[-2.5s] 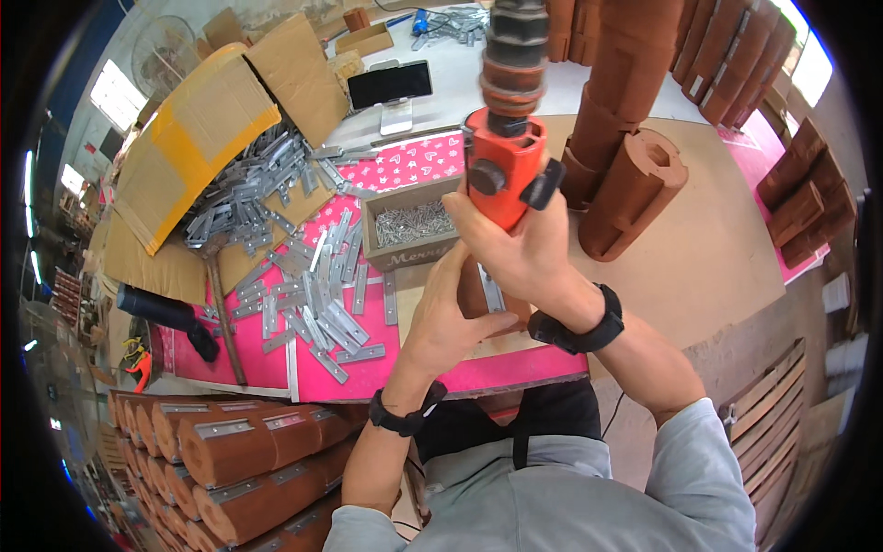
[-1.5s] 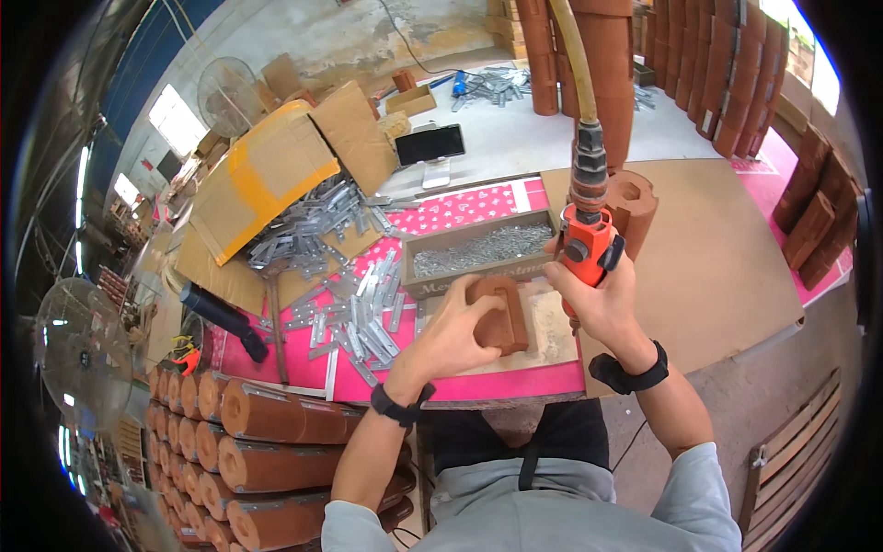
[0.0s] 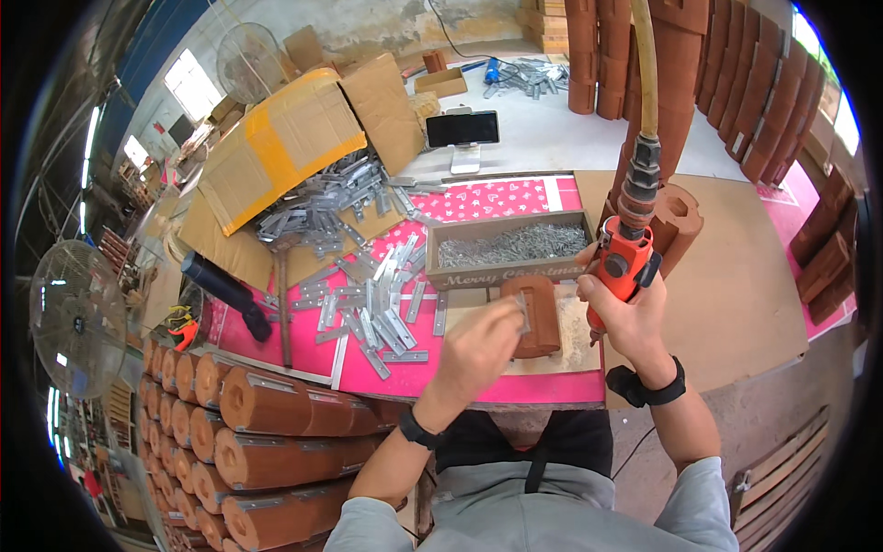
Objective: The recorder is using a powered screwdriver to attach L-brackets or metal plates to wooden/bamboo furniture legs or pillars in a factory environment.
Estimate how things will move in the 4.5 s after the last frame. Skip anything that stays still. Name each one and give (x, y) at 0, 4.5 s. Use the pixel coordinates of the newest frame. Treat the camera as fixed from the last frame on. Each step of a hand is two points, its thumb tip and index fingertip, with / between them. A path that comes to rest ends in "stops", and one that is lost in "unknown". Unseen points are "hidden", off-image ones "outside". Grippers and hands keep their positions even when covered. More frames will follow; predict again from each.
orange pneumatic driver: (621, 262) (649, 222)
left hand: (508, 325)/(511, 314) (506, 270)/(504, 261)
right hand: (585, 278)/(598, 247) (624, 221)/(635, 184)

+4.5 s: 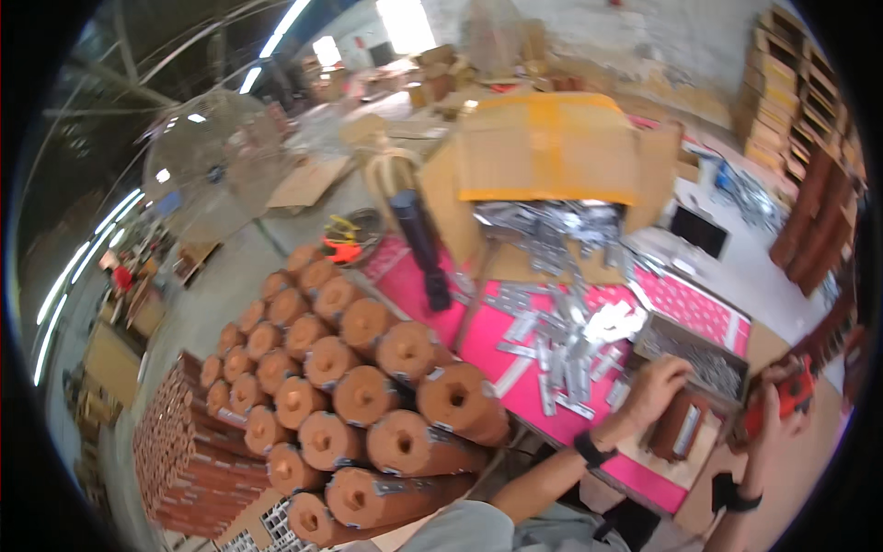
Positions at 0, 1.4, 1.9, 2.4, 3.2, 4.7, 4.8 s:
orange pneumatic driver: (782, 393) (746, 343) (737, 344) (734, 363) (740, 370) (764, 366) (765, 376)
left hand: (678, 374)/(682, 366) (675, 409)/(684, 391) (676, 406)/(684, 395) (668, 436)/(685, 389) (668, 436)/(684, 385) (648, 379)/(646, 377) (639, 409)/(638, 406)
right hand: (771, 385)/(789, 360) (719, 347)/(732, 333) (710, 351)/(739, 317) (707, 359)/(729, 338) (711, 366)/(722, 352) (733, 363)/(750, 350) (734, 372)/(751, 354)

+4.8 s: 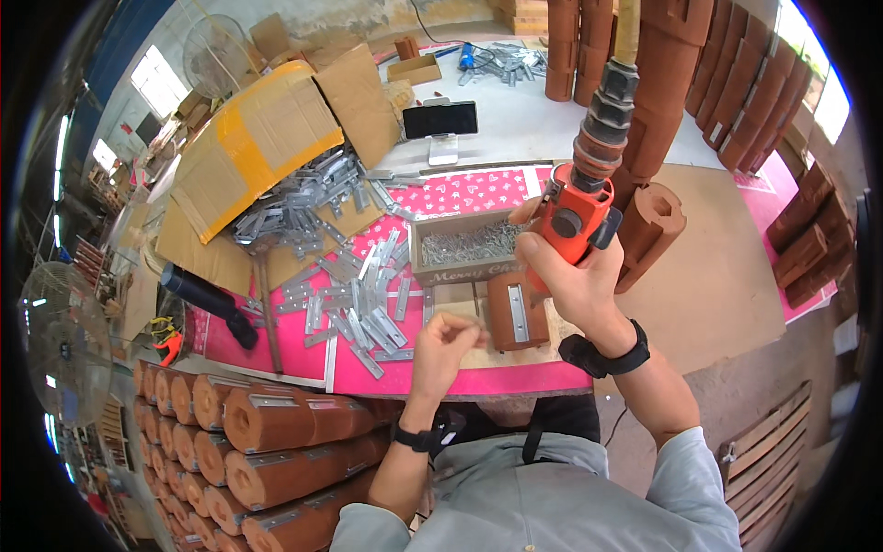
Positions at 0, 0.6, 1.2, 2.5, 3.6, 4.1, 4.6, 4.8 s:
orange pneumatic driver: (573, 221) (562, 243) (552, 250) (527, 250) (534, 267) (564, 255) stops
left hand: (472, 322)/(468, 319) (494, 344)/(494, 334) (515, 341)/(507, 312) (514, 325)/(510, 316) (516, 331)/(511, 315) (529, 343)/(528, 317) (520, 328)/(520, 322) (526, 334)/(521, 317)
right hand: (517, 240)/(534, 207) (514, 267)/(527, 218) (501, 279)/(512, 230) (484, 279)/(506, 214) (483, 290)/(513, 224) (514, 272)/(534, 218) (508, 266)/(517, 235) (514, 266)/(522, 237)

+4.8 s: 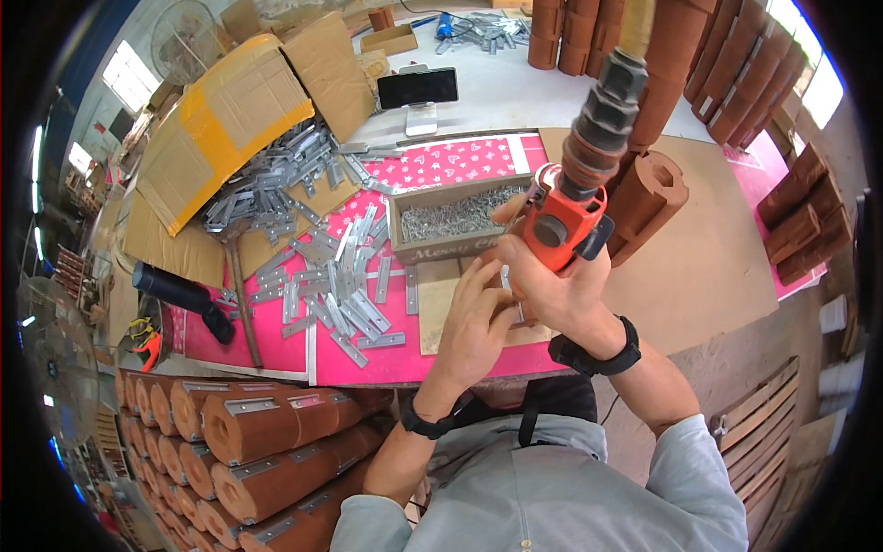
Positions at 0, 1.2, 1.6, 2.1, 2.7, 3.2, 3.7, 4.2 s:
orange pneumatic driver: (561, 224) (562, 227) (545, 231) (519, 239) (523, 246) (545, 236) (548, 238) (581, 208)
brown grooved wooden cylinder: (513, 291) (505, 292) (502, 294) (497, 300) (495, 302) (504, 295) stops
left hand: (519, 313)/(512, 295) (532, 334)/(488, 251) (533, 332)/(489, 248) (530, 331)/(500, 253) (532, 336)/(504, 252) (533, 330)/(492, 246) (535, 333)/(492, 247) (514, 336)/(477, 254)
right hand: (508, 241)/(517, 207) (507, 245)/(517, 220) (493, 252)/(503, 230) (478, 257)/(486, 233) (479, 263)/(487, 238) (492, 254)/(495, 228) (494, 258)/(500, 225) (532, 226)/(542, 181)

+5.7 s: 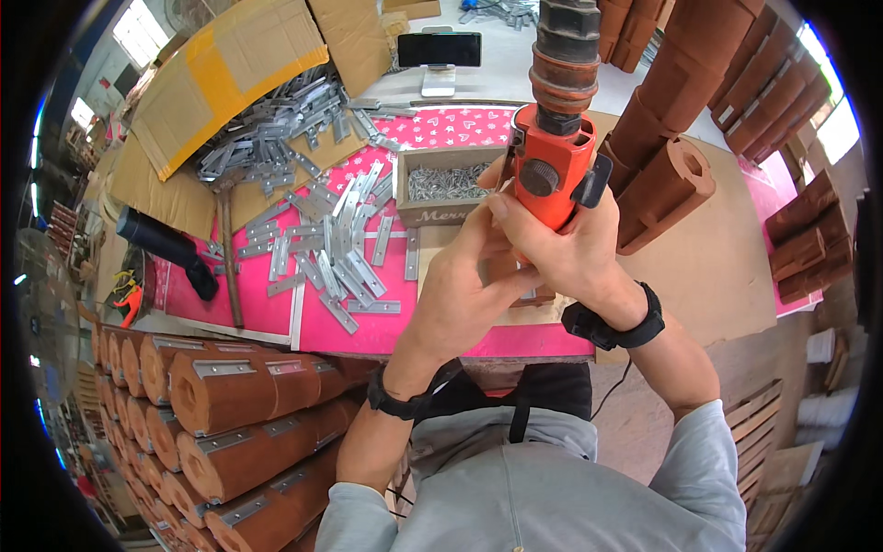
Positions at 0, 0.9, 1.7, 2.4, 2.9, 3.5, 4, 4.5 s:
orange pneumatic driver: (549, 172) (550, 205) (656, 211) (640, 223) hidden hidden (622, 213) (649, 213)
brown grooved wooden cylinder: (513, 265) (504, 274) (522, 264) (522, 263) outside (253, 537) (216, 500) hidden
silver metal plate: hidden hidden (521, 267) (544, 255) outside (246, 525) hidden hidden
left hand: (540, 272)/(514, 197) (535, 282)/(501, 189) (513, 319)/(517, 223) (529, 296)/(529, 228) outside outside/(247, 541) (209, 523)/(217, 513) (222, 528)/(204, 536)
right hand: (491, 204)/(508, 155) (489, 235)/(504, 173) (615, 222)/(626, 187) (601, 240)/(623, 183) unknown

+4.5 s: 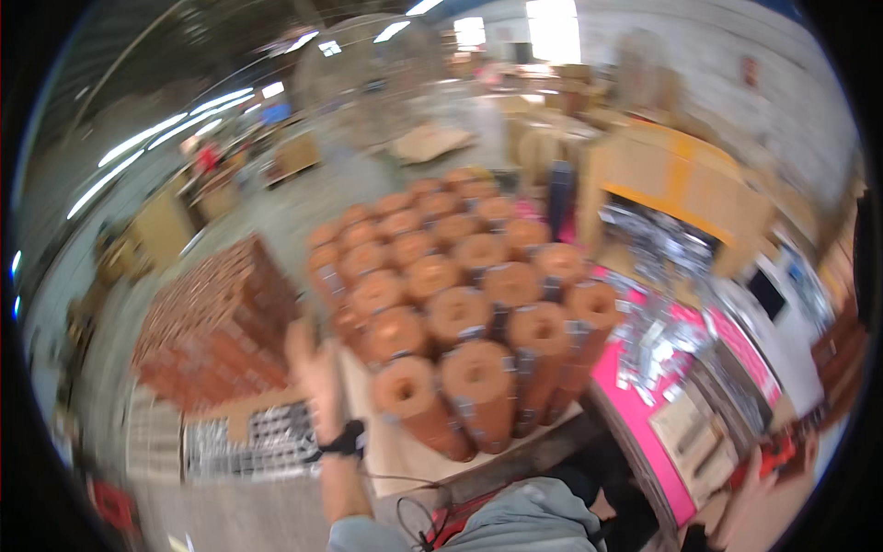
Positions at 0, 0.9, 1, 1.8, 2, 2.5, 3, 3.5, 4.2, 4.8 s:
orange pneumatic driver: (773, 455) hidden (772, 518) (765, 465) (762, 462) (763, 458) (762, 463) (758, 465) stops
brown grooved wooden cylinder: hidden (797, 445) (797, 443) (712, 434) (712, 432) stops
silver metal plate: (675, 376) (675, 376) (675, 376) (675, 376) (675, 376) (675, 376) (675, 376) (675, 376) (709, 436) (703, 451)
left hand: (331, 341)/(308, 321) (785, 468)/(807, 411) (785, 466)/(806, 409) (681, 463)/(716, 430) (688, 458)/(720, 417) (688, 453)/(725, 409) (651, 381)/(654, 370) (648, 381)/(652, 364) (689, 465)/(703, 452) (684, 474)/(698, 464)
right hand: (761, 452)/(770, 443) (755, 509)/(775, 498) (756, 508)/(776, 496) (745, 455)/(766, 441) (743, 453)/(768, 436) (743, 447)/(767, 434) (743, 454)/(763, 441) stops

